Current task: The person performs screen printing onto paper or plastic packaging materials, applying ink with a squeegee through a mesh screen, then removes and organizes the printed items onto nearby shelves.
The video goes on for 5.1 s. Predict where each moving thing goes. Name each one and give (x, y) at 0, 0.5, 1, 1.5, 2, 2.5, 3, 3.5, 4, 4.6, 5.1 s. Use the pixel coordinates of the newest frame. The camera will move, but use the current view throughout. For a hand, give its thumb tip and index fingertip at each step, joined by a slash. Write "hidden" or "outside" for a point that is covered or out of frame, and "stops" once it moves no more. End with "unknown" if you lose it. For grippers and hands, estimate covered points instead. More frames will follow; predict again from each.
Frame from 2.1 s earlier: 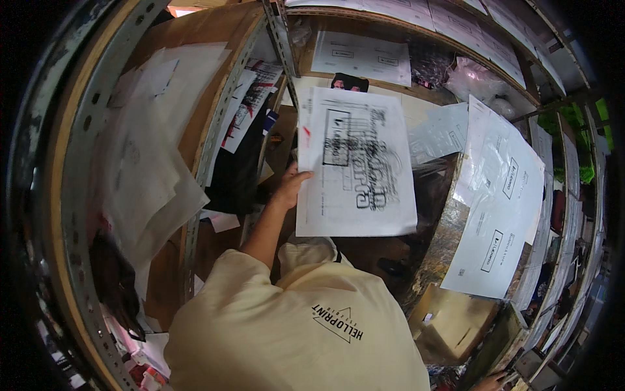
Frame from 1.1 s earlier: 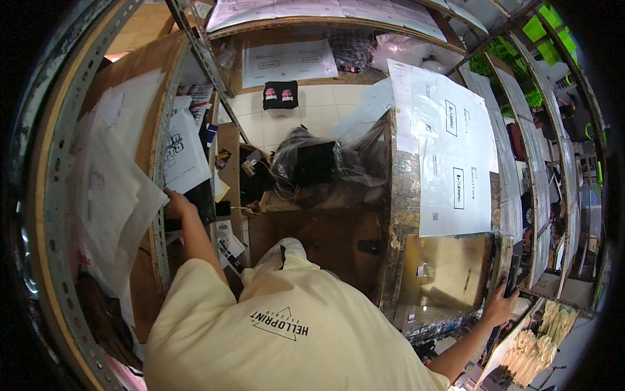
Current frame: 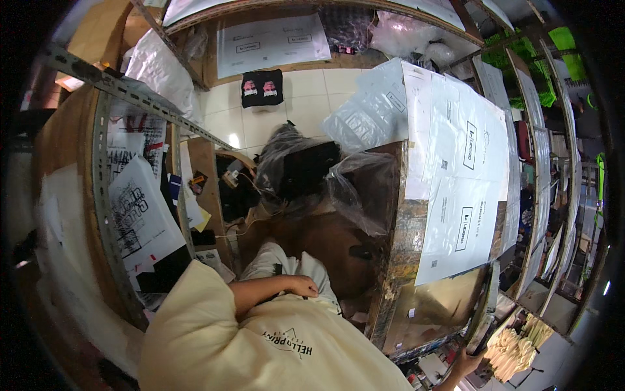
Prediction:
wooden screen printing frame: (484, 308) (478, 308) (466, 317) (468, 302) (462, 302) (462, 304) (463, 306) (463, 309) (463, 315) (478, 349) (481, 355)
ink-covered black squeegee: (481, 334) hidden hidden hidden hidden hidden hidden hidden hidden (482, 356) (485, 362)
white plastic mailer bag, blank: (352, 125) (352, 125) (352, 125) (352, 125) (352, 125) (352, 125) (365, 117) (360, 100) (352, 58) (525, 159) (501, 281)
white plastic mailer bag: hidden hidden hidden hidden hidden hidden hidden hidden hidden (521, 152) (494, 263)
left hand: (317, 296)/(312, 295) (336, 274)/(321, 266) (330, 247)/(313, 237) (291, 183)/(294, 185) (335, 141)/(332, 131) (333, 144)/(328, 134) (336, 130)/(332, 125) (326, 112)/(325, 112) (311, 26)/(312, 25) (594, 120)/(590, 118) (559, 184)/(558, 176)
right hand: (466, 348)/(487, 345) (452, 344)/(474, 345) (433, 339)/(456, 341) (422, 344)/(439, 349) (416, 332)/(427, 342) (409, 347)/(421, 357) (408, 345)/(423, 357) (407, 345)/(424, 353) (419, 346)/(440, 352) (464, 358)/(488, 359) (471, 361)/(492, 361)

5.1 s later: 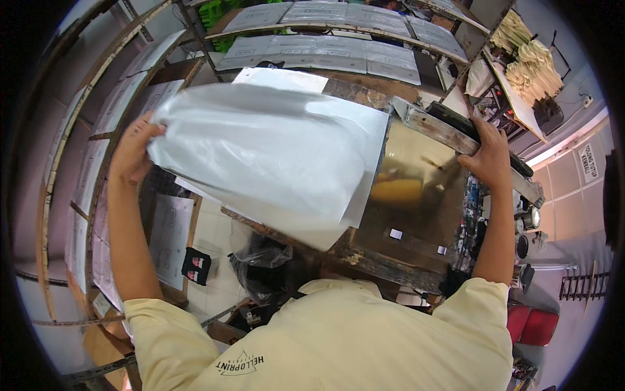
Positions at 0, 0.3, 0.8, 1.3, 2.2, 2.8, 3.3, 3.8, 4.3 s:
wooden screen printing frame: (459, 140) (456, 135) (466, 135) (464, 132) (468, 130) (477, 116) (473, 111) (470, 114) (469, 127)
ink-covered black squeegee: (474, 132) (469, 125) (477, 122) (478, 119) (477, 117) (486, 104) (524, 130) (527, 138) (528, 141)
white plastic mailer bag, blank: (264, 161) (296, 212) (319, 192) (274, 170) (308, 167) (430, 177) (428, 179) (435, 186) (436, 188)
white plastic mailer bag: (264, 161) (296, 210) (313, 195) (272, 167) (276, 175) (315, 162) stops
left hand: (162, 129)/(172, 115) (225, 179)/(229, 174) (237, 162)/(238, 163) (197, 163)/(197, 160) (328, 166)/(323, 157) (440, 225)/(438, 209) (442, 234)/(443, 221) (447, 249)/(447, 227) (436, 266)/(440, 234)
right hand: (465, 157)/(475, 119) (466, 152)/(476, 116) (469, 146)/(476, 109) (471, 144)/(479, 107) (463, 137)/(472, 101) (472, 122)/(482, 94) (470, 120)/(481, 89) (470, 122)/(479, 93) (469, 121)/(480, 87)

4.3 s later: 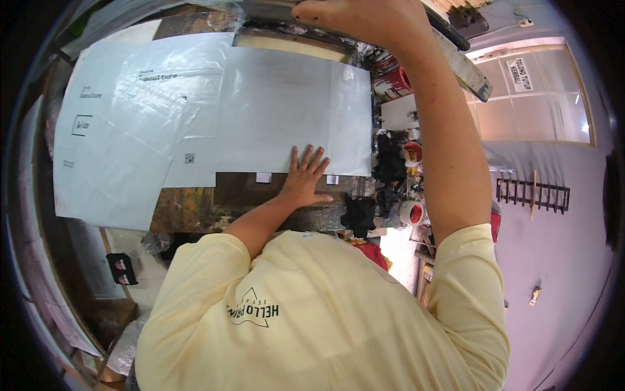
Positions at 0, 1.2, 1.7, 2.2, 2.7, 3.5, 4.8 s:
wooden screen printing frame: (312, 14) (318, 6) outside outside (322, 10) (326, 5) (291, 101)
ink-covered black squeegee: (444, 27) outside outside (442, 28) (442, 34) (428, 22) (294, 159)
white plastic mailer bag, blank: (295, 112) (278, 119) (278, 119) hidden hidden hidden hidden
white plastic mailer bag: (122, 152) (111, 163) (293, 102) (295, 111) (296, 114) (288, 113) hidden
left hand: (332, 199)/(327, 159) (176, 117)/(173, 104) (341, 136)/(342, 125) (357, 172)/(355, 146) (328, 196)/(329, 155) (328, 200)/(330, 160) (226, 192)/(198, 154)
right hand: (304, 3)/outside (312, 18)/outside (304, 22)/outside (298, 10)/outside (296, 13)/outside (304, 17)/outside (273, 166)/(268, 148)

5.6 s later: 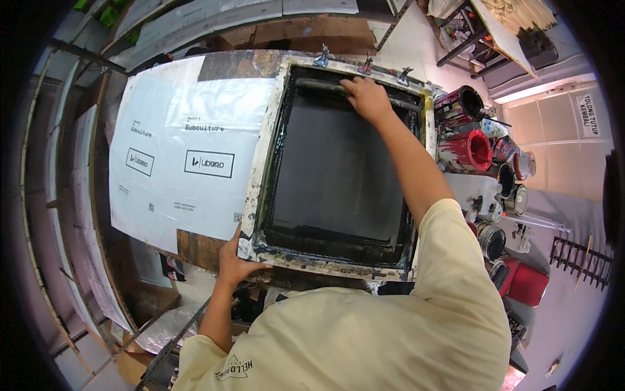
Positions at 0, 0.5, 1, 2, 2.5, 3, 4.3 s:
ink-covered black squeegee: (356, 93) (343, 201) (344, 230) (360, 93) (356, 149) (333, 240) (355, 149)
left hand: (270, 265)/(244, 220) (270, 257)/(245, 216) (275, 250)/(246, 207) (270, 265)/(245, 221) (269, 254)/(244, 217) (277, 247)/(254, 209) (271, 259)/(244, 217)
right hand: (348, 97)/(344, 84) (328, 208)/(330, 190) (327, 235)/(334, 216) (344, 96)/(348, 86) (341, 153)/(343, 137) (323, 249)/(320, 232) (337, 152)/(342, 139)

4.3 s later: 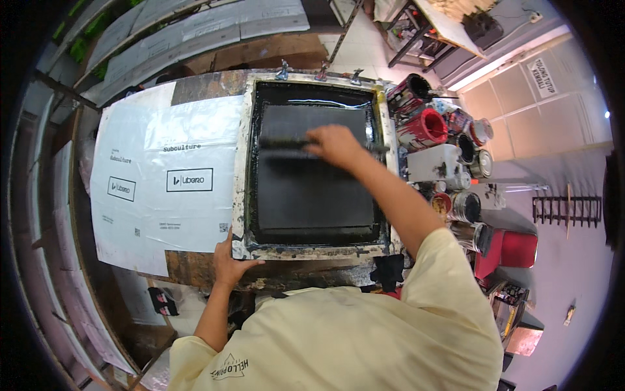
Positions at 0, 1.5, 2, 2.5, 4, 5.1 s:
wooden screen printing frame: (316, 168) (328, 137) (325, 134) (325, 132) (327, 128) (319, 122)
ink-covered black squeegee: (322, 146) (357, 102) (359, 102) (359, 101) (360, 94) (359, 91)
left hand: (262, 264)/(229, 227) (252, 225)/(242, 215) (254, 245)/(248, 240) (266, 261)/(260, 259) (258, 228)/(249, 222) (262, 216)/(251, 204)
right hand: (307, 150)/(310, 139) (330, 100)/(352, 81) (325, 100)/(354, 83) (332, 106)/(357, 82) (325, 94)/(357, 76) (332, 93)/(359, 73)

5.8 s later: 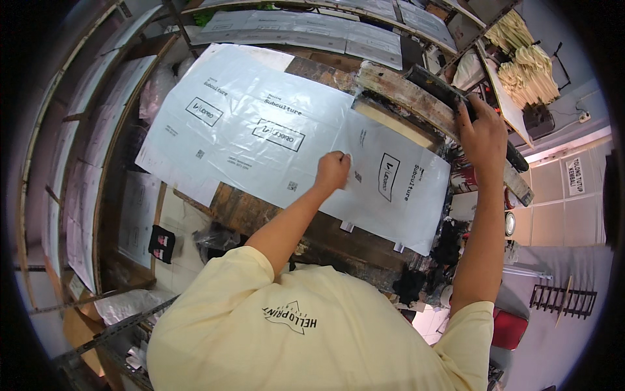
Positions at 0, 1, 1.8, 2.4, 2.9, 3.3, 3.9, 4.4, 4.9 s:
wooden screen printing frame: (439, 115) (430, 122) (452, 154) (442, 186) (443, 180) (434, 164) (430, 157) (423, 154) (410, 155)
ink-covered black squeegee: (464, 108) (464, 119) (477, 155) (446, 196) stops
white plastic mailer bag: (389, 181) (249, 148) (242, 146) stops
left hand: (345, 156)/(339, 165) (180, 156)/(183, 159) (414, 169)/(443, 106) (394, 178)/(415, 140) (393, 193)/(410, 155) (388, 208)/(395, 172) (398, 209)/(391, 176) (382, 212)/(400, 178) (406, 204)/(420, 167)
right hand: (460, 105)/(469, 104) (463, 113)/(472, 104) (442, 124)/(450, 116) (395, 286)/(412, 280) (400, 280)/(409, 271) (433, 207)/(431, 196) (432, 184)/(428, 177) (435, 219)/(433, 209) (408, 290)/(420, 279)

